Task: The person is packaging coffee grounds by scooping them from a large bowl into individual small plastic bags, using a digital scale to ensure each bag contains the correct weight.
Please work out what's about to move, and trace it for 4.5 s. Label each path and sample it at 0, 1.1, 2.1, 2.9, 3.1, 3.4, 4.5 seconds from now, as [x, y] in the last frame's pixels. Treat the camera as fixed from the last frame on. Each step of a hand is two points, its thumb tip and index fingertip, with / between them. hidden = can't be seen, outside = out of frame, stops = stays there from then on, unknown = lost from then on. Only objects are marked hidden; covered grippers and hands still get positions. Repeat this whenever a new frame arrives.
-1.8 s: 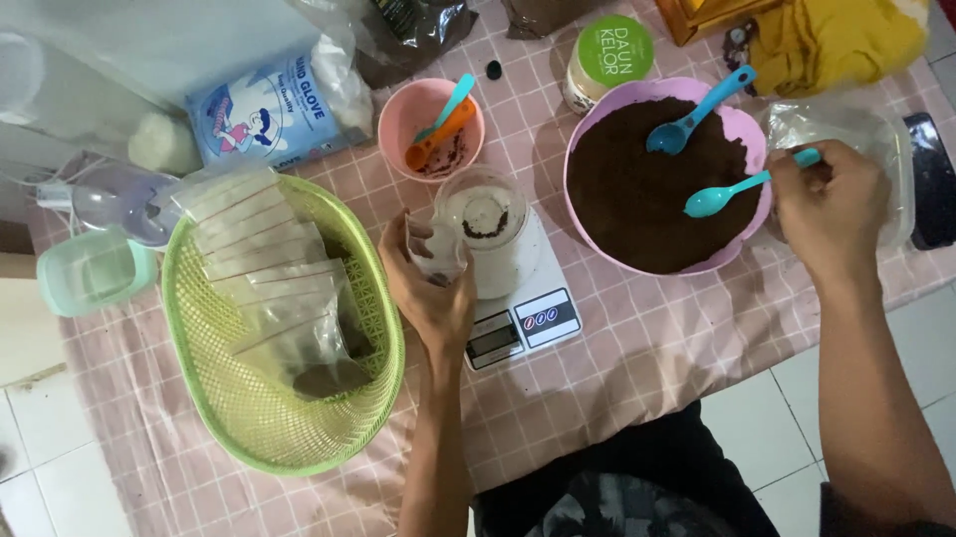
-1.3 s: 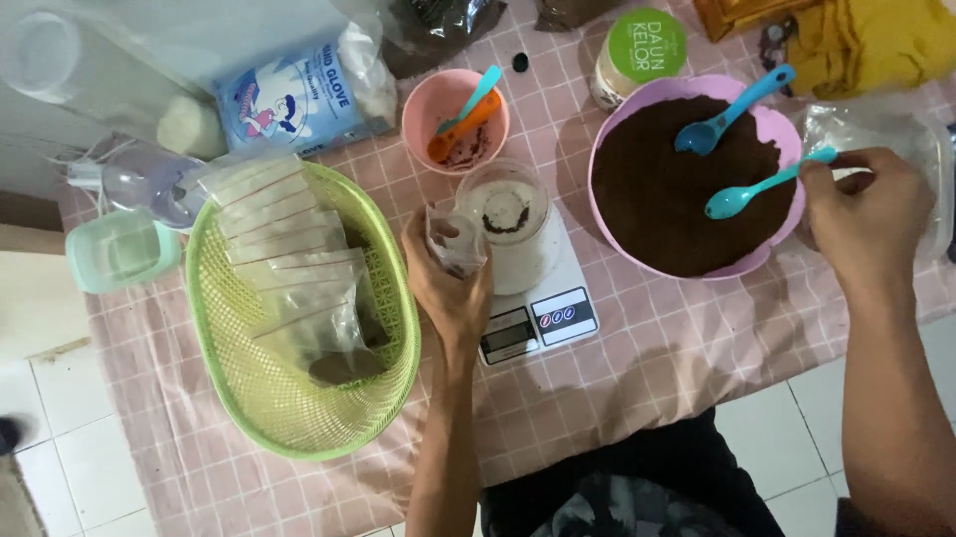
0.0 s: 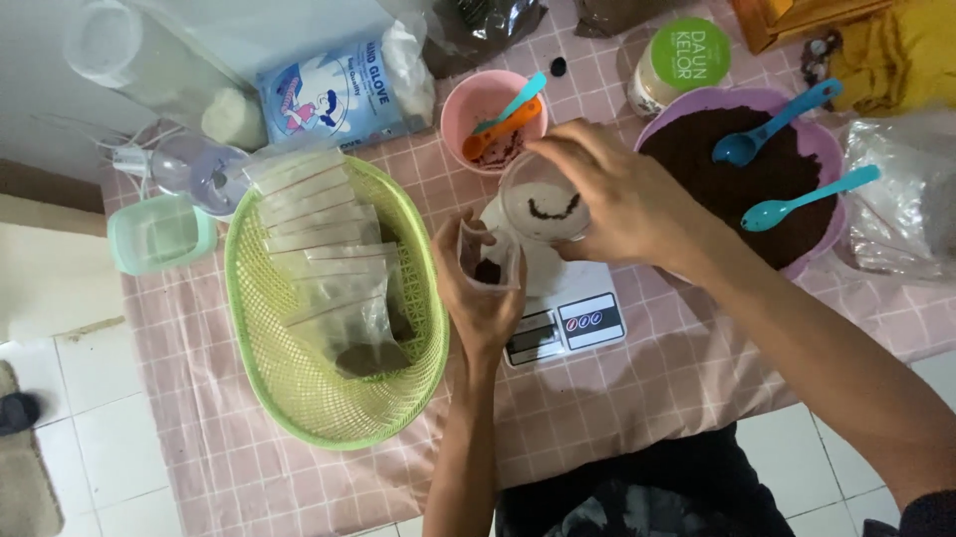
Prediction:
clear plastic cup: [545, 200] [814, 133] [759, 55] [814, 38] [815, 59] [560, 219] [551, 232]
small zip bag of coffee grounds: [488, 258] [693, 193] [736, 121] [711, 118] [643, 143] [515, 209] [573, 242]
left hand: [513, 242]/[464, 206] [708, 220]/[687, 141] [775, 129]/[747, 38] [740, 151]/[699, 99] [693, 158]/[639, 95] [594, 215]/[461, 144] [578, 239]/[547, 202]
right hand: [565, 245]/[537, 156] [800, 215]/[860, 54] [826, 74]/[742, 33] [825, 132]/outside [742, 151]/outside [552, 272]/[564, 153] [647, 222]/[654, 210]

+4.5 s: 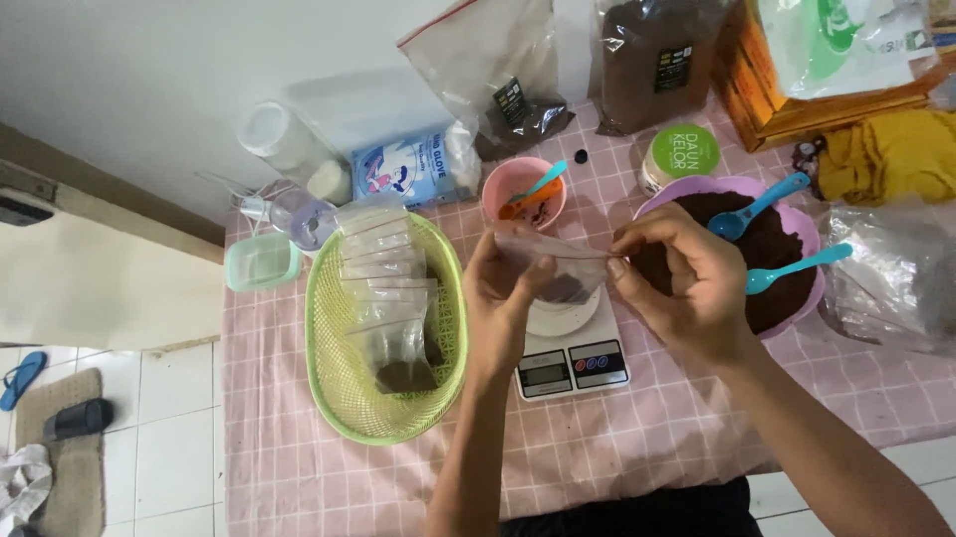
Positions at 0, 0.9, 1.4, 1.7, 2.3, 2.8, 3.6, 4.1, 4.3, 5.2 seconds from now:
small zip bag of coffee grounds: [556, 270] [580, 277] [572, 287] [538, 299] [371, 383] [386, 373] [389, 365] stops
left hand: [558, 267]/[540, 242] [609, 271]/[617, 228] [592, 279]/[604, 243] [522, 292]/[520, 268] [350, 375]/[320, 364] [357, 343]/[319, 333] [368, 356]/[354, 334] [379, 352]/[366, 344] [375, 355]/[360, 350] [371, 348]/[359, 344]
right hand: [609, 258]/[615, 251] [615, 272]/[642, 256] [605, 281]/[644, 276] [547, 290]/[595, 298] [398, 345]/[439, 348] [408, 326]/[429, 324] [402, 341]/[401, 331] [422, 308]/[415, 289] [435, 319]/[427, 295] [412, 290]/[414, 290]

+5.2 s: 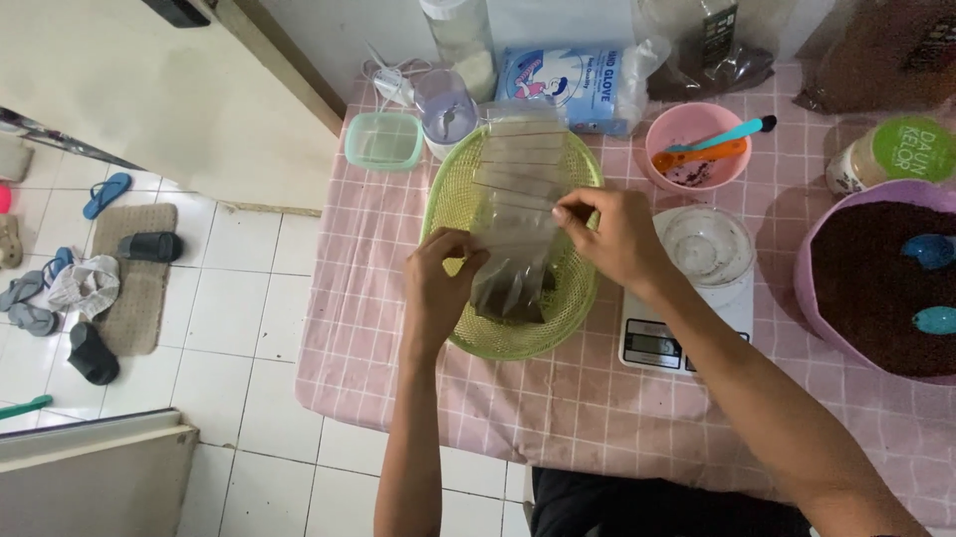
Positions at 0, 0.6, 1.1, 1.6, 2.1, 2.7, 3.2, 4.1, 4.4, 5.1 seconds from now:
left hand: [490, 257]/[480, 249] [482, 255]/[475, 247] [489, 265]/[476, 231] [486, 263]/[474, 250] [497, 258]/[491, 248] [489, 258]/[482, 240] [491, 257]/[471, 226] [484, 259]/[485, 250] [487, 255]/[484, 236] [495, 251]/[487, 238]
right hand: [554, 209]/[554, 211] [526, 241]/[519, 249] [536, 220]/[550, 181] [532, 229]/[532, 221] [552, 213]/[550, 200] [534, 227]/[534, 226] [558, 184]/[557, 154] [518, 237]/[530, 243] [553, 165]/[558, 120] [533, 182]/[538, 132]

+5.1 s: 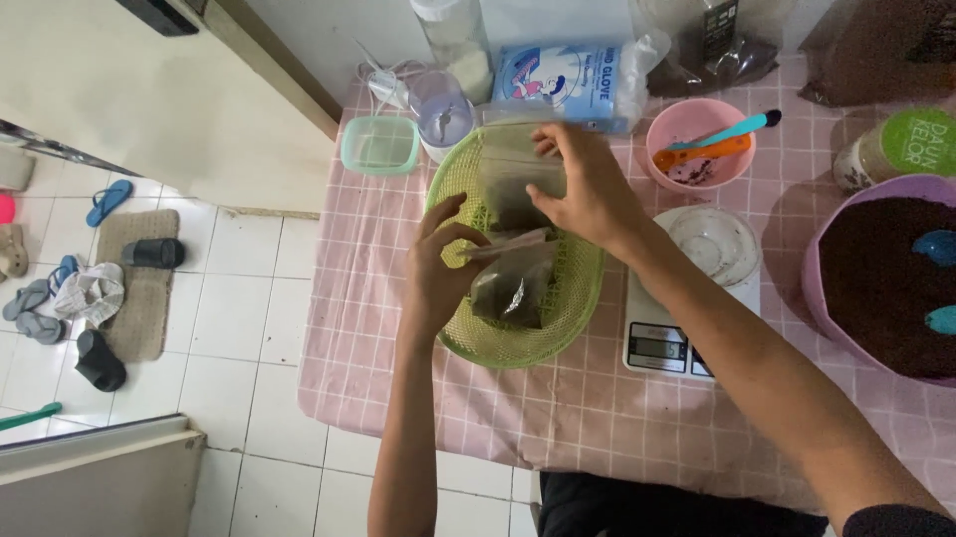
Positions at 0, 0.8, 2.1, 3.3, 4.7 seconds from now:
small zip bag of coffee grounds: [511, 289] [507, 291] [508, 271] [513, 271] [518, 264]
left hand: [494, 257]/[485, 245] [490, 258]/[487, 246] [477, 231]/[495, 219] [500, 251]/[462, 245] [669, 300]/[659, 262]
right hand: [531, 186]/[535, 135] [501, 235]/[505, 231] [555, 132]/[566, 126] [531, 112]/[536, 106] [798, 187]/[817, 171]

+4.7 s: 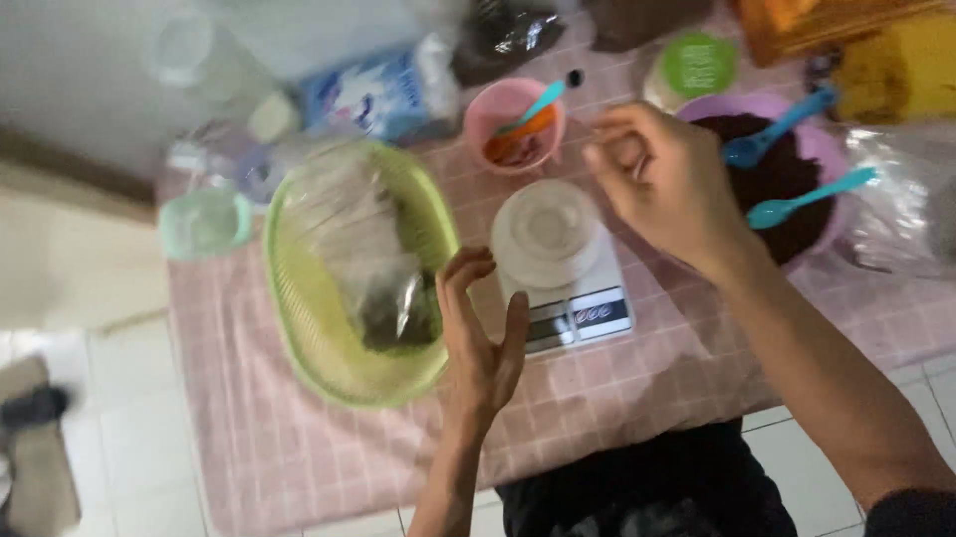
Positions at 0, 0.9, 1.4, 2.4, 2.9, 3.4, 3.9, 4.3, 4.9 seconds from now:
blue measuring scoop: [777, 128] [739, 151] [701, 198] [747, 183] [716, 195] [714, 203] [709, 209] [708, 205] [720, 199]
left hand: [518, 294]/[492, 264] [485, 225]/[490, 197] [470, 208]/[489, 191] [467, 209]/[482, 195] [471, 205]/[488, 193] stops
right hand: [586, 151]/[596, 131] [755, 129]/[754, 119] [707, 197]/[700, 182] [772, 177]/[780, 161] [723, 212]/[732, 181] [715, 218]/[723, 191] [710, 231]/[715, 209] [704, 220]/[710, 203] [730, 213]/[740, 185]

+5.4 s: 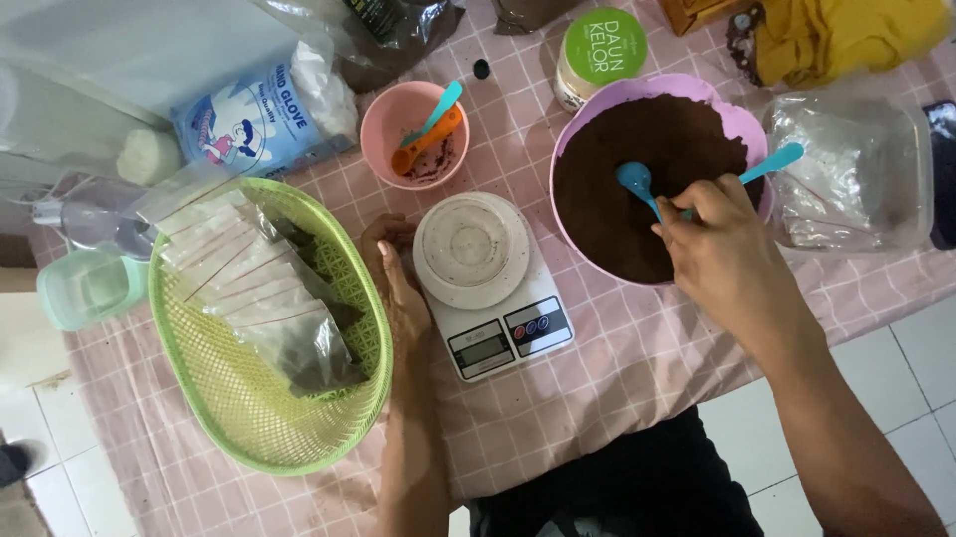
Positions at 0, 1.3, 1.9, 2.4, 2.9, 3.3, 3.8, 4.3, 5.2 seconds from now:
teal plastic spoon: [745, 178] [745, 178] [745, 178] [745, 178] [745, 178] [745, 178] [745, 178] [765, 173] [692, 170]
blue measuring scoop: [650, 197] [690, 179] [688, 158] [676, 202] [680, 216] [676, 201] stops
right hand: [655, 231]/[655, 204] [716, 170]/[742, 231] [738, 157]/[728, 191] [724, 210]/[720, 221] [705, 241]/[714, 270] [712, 223]/[704, 254] [775, 176]/[801, 143] [818, 133]/[830, 110] [727, 164]/[743, 140]

